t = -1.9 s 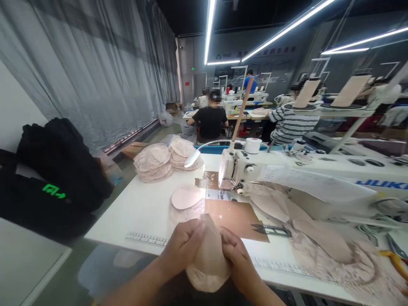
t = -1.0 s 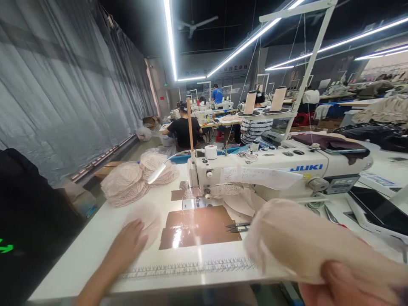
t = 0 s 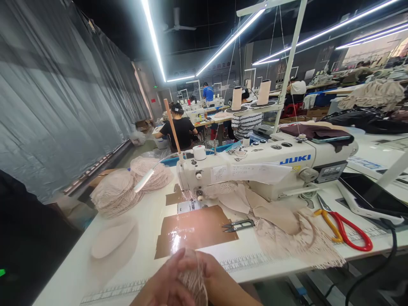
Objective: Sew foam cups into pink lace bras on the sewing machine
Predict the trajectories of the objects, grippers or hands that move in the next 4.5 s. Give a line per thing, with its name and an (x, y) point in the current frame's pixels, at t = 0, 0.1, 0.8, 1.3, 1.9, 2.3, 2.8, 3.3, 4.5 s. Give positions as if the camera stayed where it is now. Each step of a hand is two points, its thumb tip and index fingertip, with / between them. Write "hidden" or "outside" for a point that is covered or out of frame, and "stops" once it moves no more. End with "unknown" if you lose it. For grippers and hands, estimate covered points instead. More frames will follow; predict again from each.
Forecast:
pink lace bra cup with foam pad: (191, 281) (192, 278) (203, 271) (208, 275) (208, 270) (202, 271) (200, 267) (186, 285) (180, 290)
left hand: (164, 297)/(180, 246) (166, 283)/(176, 241) (178, 266)/(178, 255) (190, 273)/(190, 270) (180, 267)/(180, 265) (178, 274)/(168, 279) (206, 297)/(209, 273) (175, 286)/(176, 260) (179, 288)/(177, 290)
right hand: (181, 277)/(182, 281) (185, 277)/(180, 276) (204, 244)/(203, 224) (210, 249)/(216, 261) (211, 249)/(210, 258) (220, 244)/(217, 251) (205, 250)/(205, 255) (191, 272)/(188, 271) (182, 269)/(186, 277)

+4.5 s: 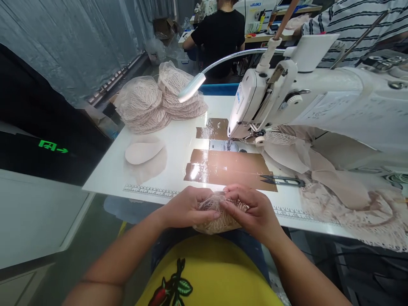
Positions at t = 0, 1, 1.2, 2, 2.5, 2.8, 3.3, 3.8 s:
pink lace bra cup with foam pad: (218, 215) (220, 204) (219, 201) (205, 159) (206, 148) (209, 148) (208, 148) (210, 155)
left hand: (219, 215)/(213, 213) (223, 187)/(220, 195) (212, 171)/(207, 177) (229, 167)/(224, 172) (226, 153)/(231, 152) (227, 154)/(232, 149) (224, 153)/(229, 143) (214, 170)/(224, 168)
right hand: (223, 201)/(225, 207) (227, 185)/(234, 193) (234, 176)/(236, 180) (237, 165)/(231, 170) (240, 161)/(228, 156) stops

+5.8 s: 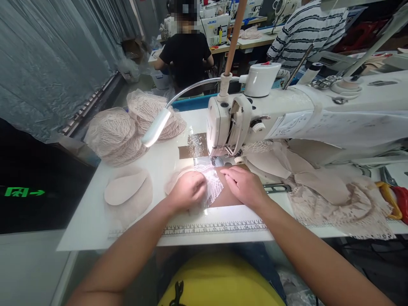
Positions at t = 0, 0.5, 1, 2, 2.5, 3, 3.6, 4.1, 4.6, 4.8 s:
pink lace bra cup with foam pad: (196, 185) (195, 184) (194, 184) (194, 184) (194, 180) (193, 170) (190, 162) (189, 161) (198, 184) (198, 184)
left hand: (205, 184)/(205, 189) (209, 193)/(218, 191) (208, 192)/(219, 188) (207, 192)/(219, 181) (202, 188)/(215, 177) (202, 175)/(213, 164) (204, 172)/(214, 167) (204, 169)/(213, 163) (207, 178)/(204, 178) (210, 179)/(207, 179)
right hand: (229, 175)/(220, 173) (234, 199)/(221, 194) (235, 199)/(221, 197) (233, 192)/(222, 189) (232, 190)/(224, 192) (226, 179)/(220, 182) (226, 175)/(214, 169) (225, 173)/(214, 170) (225, 171)/(217, 170) (225, 171)/(217, 171)

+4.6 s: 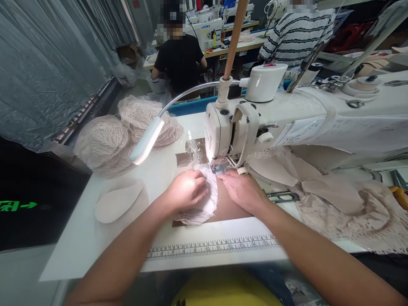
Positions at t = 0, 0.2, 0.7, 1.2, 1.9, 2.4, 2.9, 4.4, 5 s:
pink lace bra cup with foam pad: (198, 196) (197, 196) (197, 194) (197, 189) (195, 184) (195, 180) (192, 177) (189, 174) (187, 174)
left hand: (208, 189)/(204, 189) (210, 190)/(207, 190) (211, 191)/(215, 178) (205, 191)/(213, 189) (209, 188)/(215, 180) (212, 184)/(215, 178) (210, 184)/(213, 175) (212, 187)/(214, 174) (211, 189)/(215, 186)
right hand: (227, 180)/(218, 179) (227, 180)/(217, 180) (226, 183)/(216, 180) (226, 185)/(215, 181) (226, 183)/(217, 180) (226, 184)/(215, 182) (225, 182)/(214, 179) (227, 184)/(216, 180) (227, 189)/(217, 189)

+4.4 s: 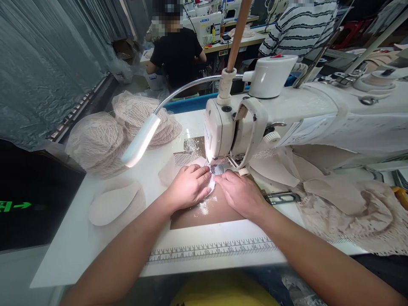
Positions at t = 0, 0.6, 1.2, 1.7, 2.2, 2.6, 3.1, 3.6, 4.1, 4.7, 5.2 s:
pink lace bra cup with foam pad: (187, 174) (185, 174) (183, 172) (181, 167) (169, 167) stops
pink lace bra cup with foam pad: (116, 208) (116, 208) (116, 208) (116, 208) (116, 208) (117, 210) (170, 249) (203, 210) (207, 210) (202, 206) (198, 200)
left hand: (211, 188)/(213, 174) (210, 190)/(214, 186) (210, 188)/(213, 176) (203, 176)/(204, 165) (190, 166)/(187, 156) (127, 186)/(117, 182) (163, 232)/(166, 205) (200, 182)/(201, 184) (213, 193)/(214, 188) (212, 192)/(214, 174) (202, 184)/(211, 174)
right hand: (226, 184)/(215, 180) (226, 190)/(216, 190) (226, 184)/(214, 177) (226, 183)/(214, 180) (224, 183)/(214, 180) (225, 184)/(215, 182) (224, 186)/(216, 186) (219, 199)/(226, 207) (221, 189)/(215, 188) (221, 185)/(215, 181) (222, 184)/(215, 184)

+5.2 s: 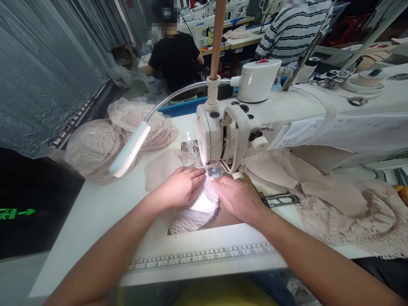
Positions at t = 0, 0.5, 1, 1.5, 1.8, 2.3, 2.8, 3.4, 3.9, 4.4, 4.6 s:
pink lace bra cup with foam pad: (196, 204) (193, 200) (193, 199) (193, 195) (193, 192) (190, 187) (189, 183) stops
left hand: (199, 188)/(208, 177) (202, 193)/(211, 187) (200, 195)/(212, 184) (202, 190)/(212, 183) (202, 190)/(212, 184) (203, 186)/(210, 176) (202, 193)/(200, 190) (199, 187)/(195, 193) (205, 204)/(211, 186) (205, 201)/(210, 186) (204, 203)/(210, 193)
right hand: (219, 187)/(213, 187) (223, 187)/(214, 187) (222, 187)/(213, 186) (220, 186)/(212, 182) (220, 186)/(213, 184) (220, 186)/(210, 183) (221, 186)/(212, 185) (225, 191)/(211, 187) (226, 191)/(212, 186) (225, 191)/(211, 186) (224, 195)/(210, 195)

